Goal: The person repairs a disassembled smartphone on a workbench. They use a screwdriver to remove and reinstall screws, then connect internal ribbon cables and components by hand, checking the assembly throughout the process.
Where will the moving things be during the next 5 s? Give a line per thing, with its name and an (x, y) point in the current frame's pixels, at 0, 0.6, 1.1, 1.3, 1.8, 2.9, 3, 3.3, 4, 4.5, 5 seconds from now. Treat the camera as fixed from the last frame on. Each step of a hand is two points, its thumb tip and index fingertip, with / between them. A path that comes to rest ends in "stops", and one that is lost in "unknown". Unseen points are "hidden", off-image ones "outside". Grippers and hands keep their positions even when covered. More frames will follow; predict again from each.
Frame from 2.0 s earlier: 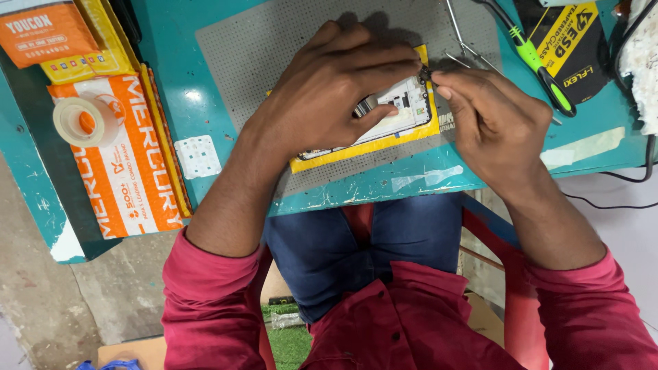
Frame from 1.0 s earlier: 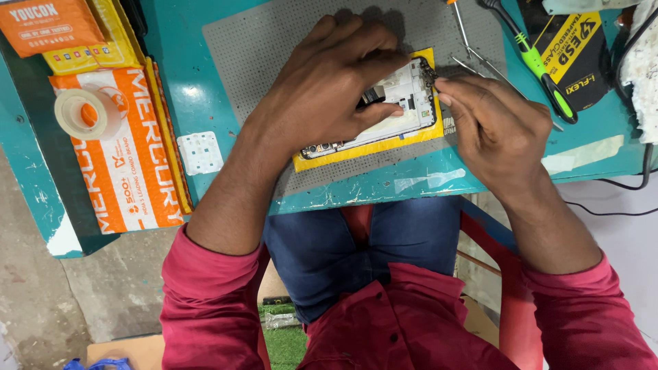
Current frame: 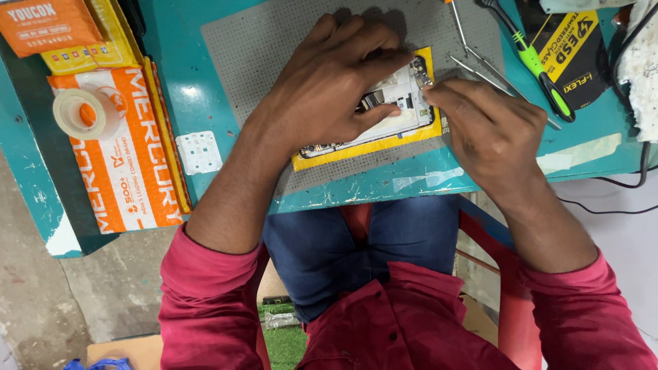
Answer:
left hand: (393, 117)/(407, 58) (392, 116)/(409, 58) (396, 118)/(418, 52) (395, 120)/(416, 52) (402, 120)/(414, 52) (395, 123)/(420, 53) (396, 124)/(420, 53) (395, 125)/(419, 57) (398, 123)/(414, 61) (396, 123)/(414, 59) (394, 123)/(412, 65)
right hand: (439, 96)/(434, 93) (437, 101)/(432, 89) (423, 105)/(440, 81) (424, 107)/(442, 78) (447, 89)/(437, 71) (451, 95)/(428, 78) (452, 97)/(428, 78) (449, 96)/(429, 78) (436, 98)/(426, 82) (442, 100)/(424, 86) (442, 103)/(426, 89)

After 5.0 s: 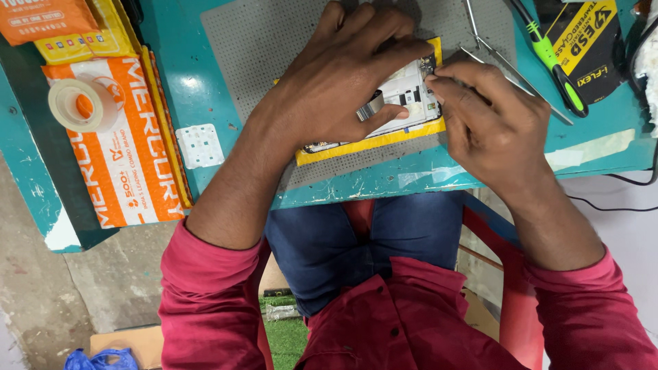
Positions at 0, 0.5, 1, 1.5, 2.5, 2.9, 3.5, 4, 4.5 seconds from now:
disassembled smartphone: (388, 101) (388, 101) (389, 101) (393, 103) (382, 61) (363, 82) (368, 61) (374, 57) (371, 51)
small black circuit board: (428, 70) (427, 69) (426, 67) (430, 69) outside outside outside outside outside
left hand: (399, 116)/(420, 55) (406, 118)/(423, 58) (406, 113)/(417, 40) (404, 145)/(421, 44) outside outside/(353, 15) outside outside outside
right hand: (451, 95)/(434, 81) (447, 96)/(432, 83) (442, 95)/(434, 82) (417, 133)/(436, 82) outside (390, 2)/outside outside outside outside

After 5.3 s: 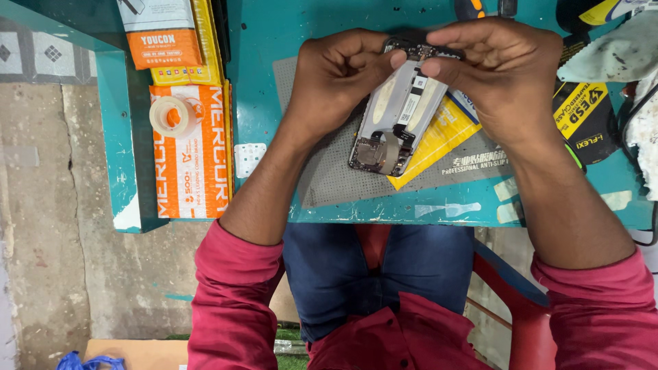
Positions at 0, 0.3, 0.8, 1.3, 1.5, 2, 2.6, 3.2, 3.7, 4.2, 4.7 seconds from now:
small black circuit board: (419, 51) (417, 51) (410, 49) (412, 64) (414, 73) (419, 71) (448, 50) (430, 43) (439, 40) (445, 38) (422, 45)
left hand: (397, 59)/(400, 52) (397, 61)/(399, 49) (391, 58)/(395, 45) (385, 51)/(396, 41) (383, 49)/(396, 43) stops
right hand: (429, 60)/(435, 33) (431, 60)/(435, 39) (425, 59)/(433, 46) (436, 57)/(436, 58) (444, 56)/(444, 69) (438, 53)/(446, 72) (449, 49)/(465, 33) (448, 49)/(456, 41) (453, 40)/(462, 25) (461, 39)/(464, 24) (447, 58)/(449, 41)

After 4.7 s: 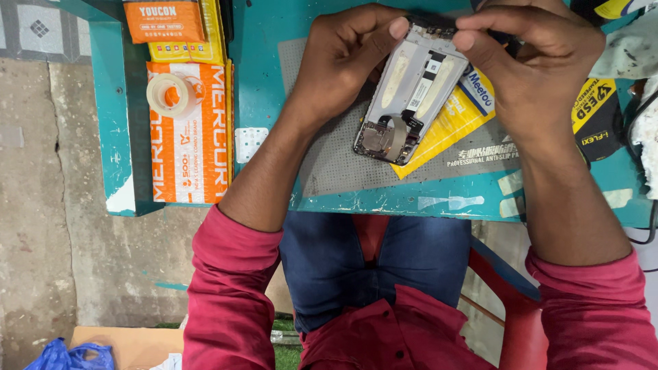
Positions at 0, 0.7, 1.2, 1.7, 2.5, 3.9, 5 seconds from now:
disassembled smartphone: (411, 92) (405, 95) (406, 95) (407, 94) (409, 95) (418, 107) (414, 103)
small black circuit board: (441, 32) (429, 36) (429, 36) (428, 36) (425, 33) (440, 56) (437, 53)
left hand: (401, 28)/(412, 31) (399, 29)/(411, 35) (396, 26)/(410, 32) (398, 29)/(412, 31) (407, 38)/(418, 31) (426, 63)/(429, 45) (413, 58)/(419, 41)
right hand: (465, 46)/(470, 29) (442, 62)/(453, 38) (446, 65)/(455, 39) (447, 66)/(456, 41) (447, 55)/(444, 36) (453, 58)/(464, 44) (458, 58)/(464, 50)

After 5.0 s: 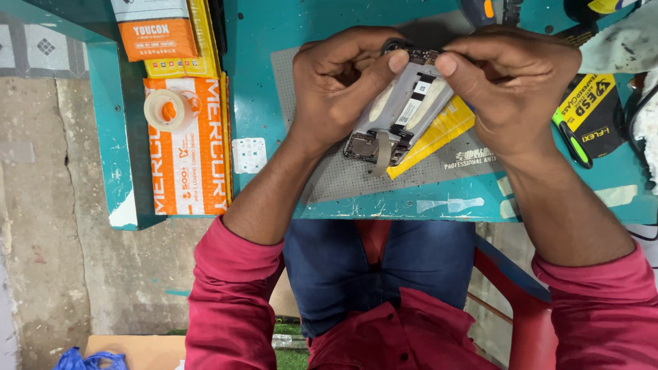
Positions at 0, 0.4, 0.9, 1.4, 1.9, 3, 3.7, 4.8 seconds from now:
disassembled smartphone: (402, 105) (399, 106) (395, 102) (401, 113) (402, 111) (429, 104) (454, 107) (496, 115)
small black circuit board: (422, 56) (420, 56) (418, 50) (420, 75) (419, 72) hidden (512, 71) hidden
left hand: (397, 61)/(403, 44) (392, 58)/(397, 45) (390, 54)/(400, 34) (395, 75)/(403, 58) (393, 70)/(402, 52) (389, 52)/(400, 75) (392, 64)/(401, 89) (447, 157)/(462, 145)
right hand: (442, 59)/(449, 51) (444, 63)/(442, 50) (442, 58)/(442, 45) (436, 81)/(451, 67) (433, 79)/(452, 64) (497, 61)/(493, 64) (534, 90)/(517, 89) (557, 81)/(545, 92)

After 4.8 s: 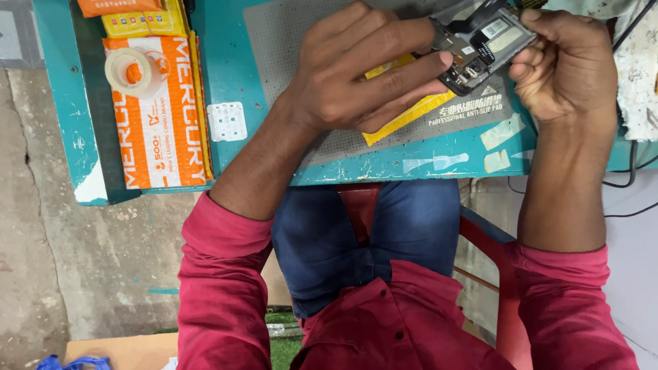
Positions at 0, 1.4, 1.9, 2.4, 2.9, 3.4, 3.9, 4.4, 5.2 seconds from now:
disassembled smartphone: (481, 43) (461, 20) (458, 23) (455, 35) (445, 39) (447, 40) (448, 39) (455, 55) (413, 70)
left hand: (434, 81)/(450, 54) outside outside outside/(364, 8) outside/(357, 15) outside/(350, 12) outside/(352, 22) (384, 100)/(388, 82) (382, 146)/(351, 52)
right hand: (540, 13)/(529, 25) (550, 26)/(533, 19) (552, 33)/(534, 21) (558, 13)/(544, 61) (559, 16)/(552, 41) (561, 16)/(551, 43) (558, 13)/(546, 54) (537, 30)/(528, 33) (460, 52)/(480, 32)

